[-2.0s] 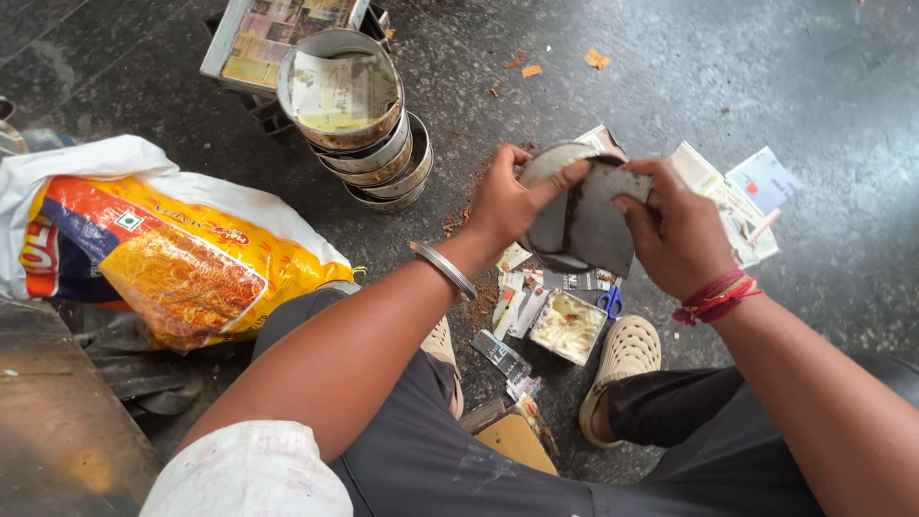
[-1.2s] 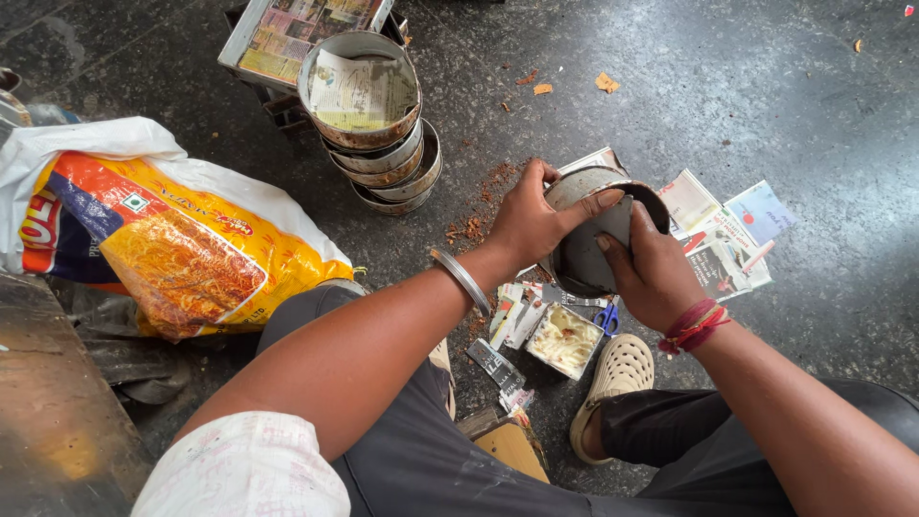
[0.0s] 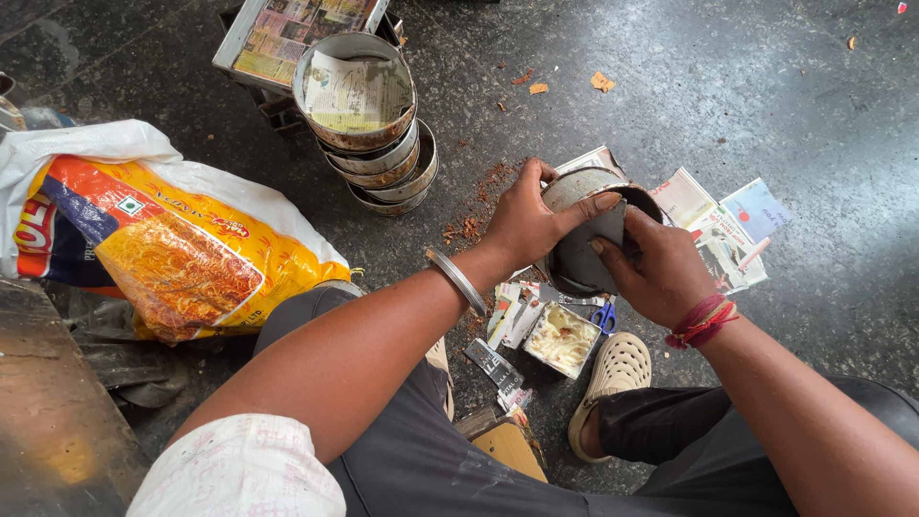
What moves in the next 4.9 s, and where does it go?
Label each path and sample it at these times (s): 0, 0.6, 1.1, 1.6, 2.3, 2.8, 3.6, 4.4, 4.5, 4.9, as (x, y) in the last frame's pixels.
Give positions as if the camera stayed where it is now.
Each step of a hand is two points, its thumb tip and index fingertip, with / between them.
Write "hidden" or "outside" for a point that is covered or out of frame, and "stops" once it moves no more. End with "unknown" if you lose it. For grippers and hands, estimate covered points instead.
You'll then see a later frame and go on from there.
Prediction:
flat rectangular metal scraper: (593, 241) (593, 242) (593, 244) (590, 251) (590, 249) (586, 253) (585, 253) (597, 241) (616, 225) (594, 250)
left hand: (608, 206)/(558, 180) (608, 206)/(558, 180) (608, 211)/(559, 184) (611, 213)/(559, 186) (610, 214)/(557, 184) (610, 217)/(559, 183) (611, 218)/(559, 184) (612, 212)/(580, 193) stops
right hand: (599, 249)/(613, 235) (597, 250)/(615, 237) (596, 254)/(609, 237) (595, 257)/(605, 241) (594, 256)/(609, 243) (591, 258)/(610, 248) (591, 259)/(608, 251) (613, 237)/(625, 225) (632, 221)/(640, 212) (610, 250)/(614, 233)

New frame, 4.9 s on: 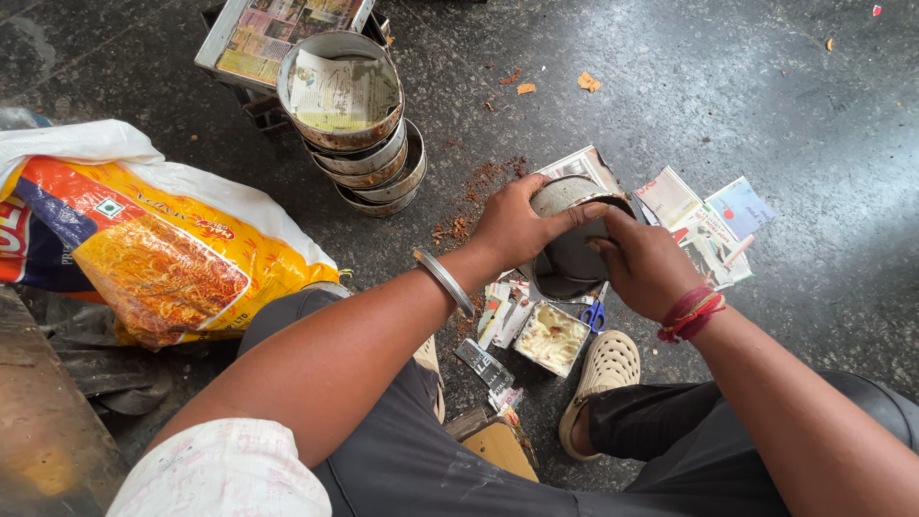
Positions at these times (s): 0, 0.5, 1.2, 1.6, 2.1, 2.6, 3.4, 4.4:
round metal cake tin: (582, 236) (581, 234) (577, 214) (593, 194) (578, 191) (501, 174) (501, 157) (493, 167)
flat rectangular metal scraper: (580, 248) (577, 249) (574, 238) (590, 209) (582, 210) (664, 133) (649, 145) (612, 248)
left hand: (599, 217)/(560, 192) (597, 217)/(555, 186) (590, 205)/(550, 180) (585, 184)/(568, 162) (583, 173)/(553, 160) (523, 227)/(495, 137) (487, 203)/(526, 147) (517, 147)/(472, 113)
right hand: (596, 248)/(600, 231) (591, 253)/(599, 240) (596, 247)/(591, 216) (587, 229)/(595, 194) (577, 223)/(578, 203) (655, 167)/(671, 123) (654, 160)/(656, 130) (624, 252)/(629, 220)

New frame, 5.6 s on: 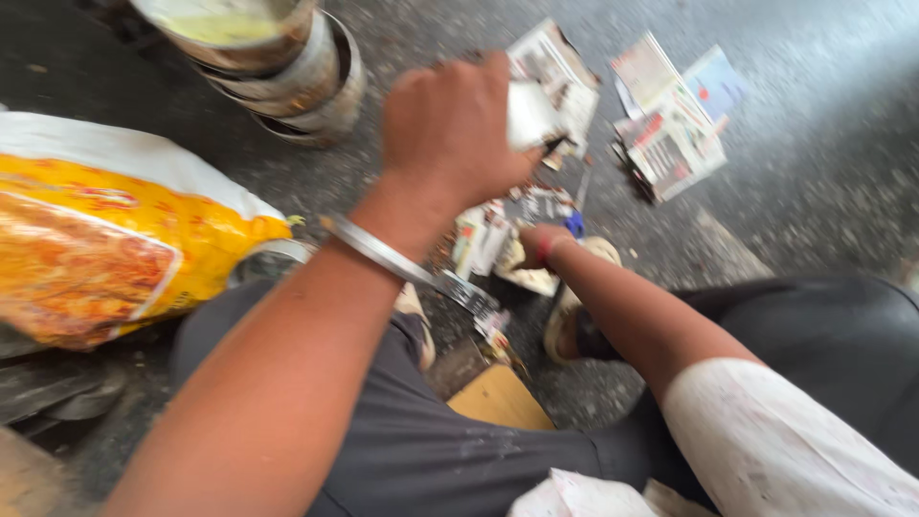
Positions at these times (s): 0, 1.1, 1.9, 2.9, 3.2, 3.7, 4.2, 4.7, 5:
round metal cake tin: (524, 118) (517, 132) (498, 156) (528, 103) (544, 101) (534, 122) (535, 119) (529, 126) (526, 124)
left hand: (538, 144)/(492, 94) (543, 151)/(495, 104) (509, 136)/(482, 112) (535, 57)/(456, 53) (538, 55)/(473, 54) (532, 82)/(480, 85) (539, 82)/(475, 79) (537, 86)/(472, 83) (538, 83)/(470, 73)
right hand: (521, 275)/(532, 260) (499, 283)/(506, 261) (475, 283)/(510, 261) (540, 187)/(540, 83) (538, 188)/(542, 90) (505, 209)/(512, 109) (505, 212)/(510, 115) (503, 215)/(506, 121) (500, 217)/(505, 126)

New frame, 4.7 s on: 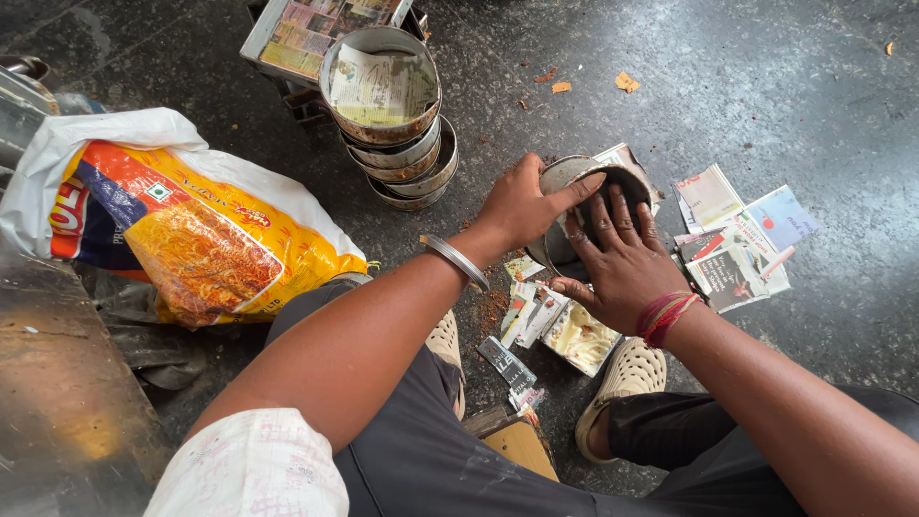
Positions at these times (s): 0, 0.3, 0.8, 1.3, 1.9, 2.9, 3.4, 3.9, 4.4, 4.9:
round metal cake tin: (586, 217) (584, 215) (587, 208) (587, 208) (590, 216) (590, 229) (588, 226) (586, 191) (564, 177) (581, 182)
left hand: (596, 186)/(545, 180) (596, 184)/(545, 172) (592, 178)/(542, 172) (593, 178)/(548, 181) (592, 176)/(549, 191) (592, 182)/(556, 197) (592, 175)/(556, 194) (579, 151)/(542, 169) (533, 148)/(506, 148) (553, 166)/(514, 169)
right hand: (553, 283)/(567, 210) (550, 285)/(567, 214) (557, 283)/(562, 234) (553, 274)/(567, 216) (553, 286)/(585, 217) (552, 301)/(563, 225) (563, 288)/(569, 221) (548, 269)/(564, 204) (716, 223)/(710, 154) (588, 317)/(615, 210)

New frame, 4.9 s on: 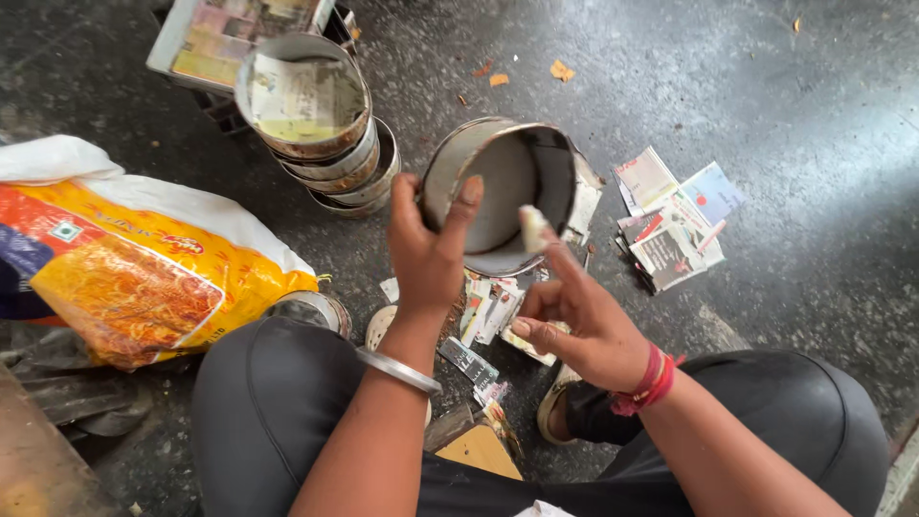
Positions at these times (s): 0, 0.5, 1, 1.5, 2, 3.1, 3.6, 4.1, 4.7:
round metal cake tin: (500, 195) (540, 211) (533, 233) (528, 285) (522, 242) (495, 207) (511, 281) (523, 249) (518, 255)
left hand: (469, 184)/(435, 186) (528, 220)/(491, 191) (539, 233)/(488, 201) (564, 278)/(502, 238) (543, 234)/(479, 203) (526, 204)/(453, 179) (524, 246)/(474, 201) (524, 216)/(456, 171) (525, 222)/(453, 170)
right hand: (520, 327)/(536, 219) (501, 340)/(497, 274) (536, 318)/(533, 265) (513, 378)/(508, 344) (534, 411)/(470, 357) (517, 317)/(529, 232) (531, 375)/(512, 336) (568, 272)/(568, 290) (566, 248)/(579, 279)

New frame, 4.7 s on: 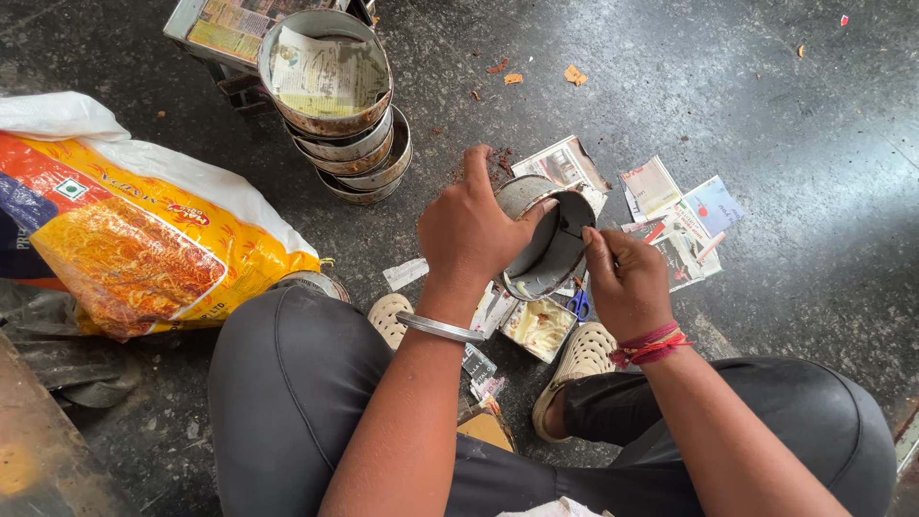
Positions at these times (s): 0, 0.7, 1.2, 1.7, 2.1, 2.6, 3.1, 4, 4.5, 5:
round metal cake tin: (540, 237) (536, 232) (481, 195) (509, 192) (556, 224) (600, 179) (580, 205) (561, 196) (583, 199) (599, 192)
left hand: (549, 204)/(482, 149) (538, 198)/(480, 161) (491, 151)/(431, 138) (516, 178)/(467, 154) (555, 215)/(513, 182) (597, 194)/(548, 133) (561, 238)/(534, 114) (549, 188)/(516, 154) (581, 209)/(543, 141) (594, 212)/(555, 162)
right hand: (587, 234)/(596, 266) (566, 253)/(582, 263) (496, 319)/(514, 238) (547, 280)/(536, 247) (515, 311)/(506, 271) (551, 273)/(537, 253) (534, 278)/(516, 249) (532, 279)/(516, 253) (550, 266)/(536, 244) (558, 264)/(555, 253)

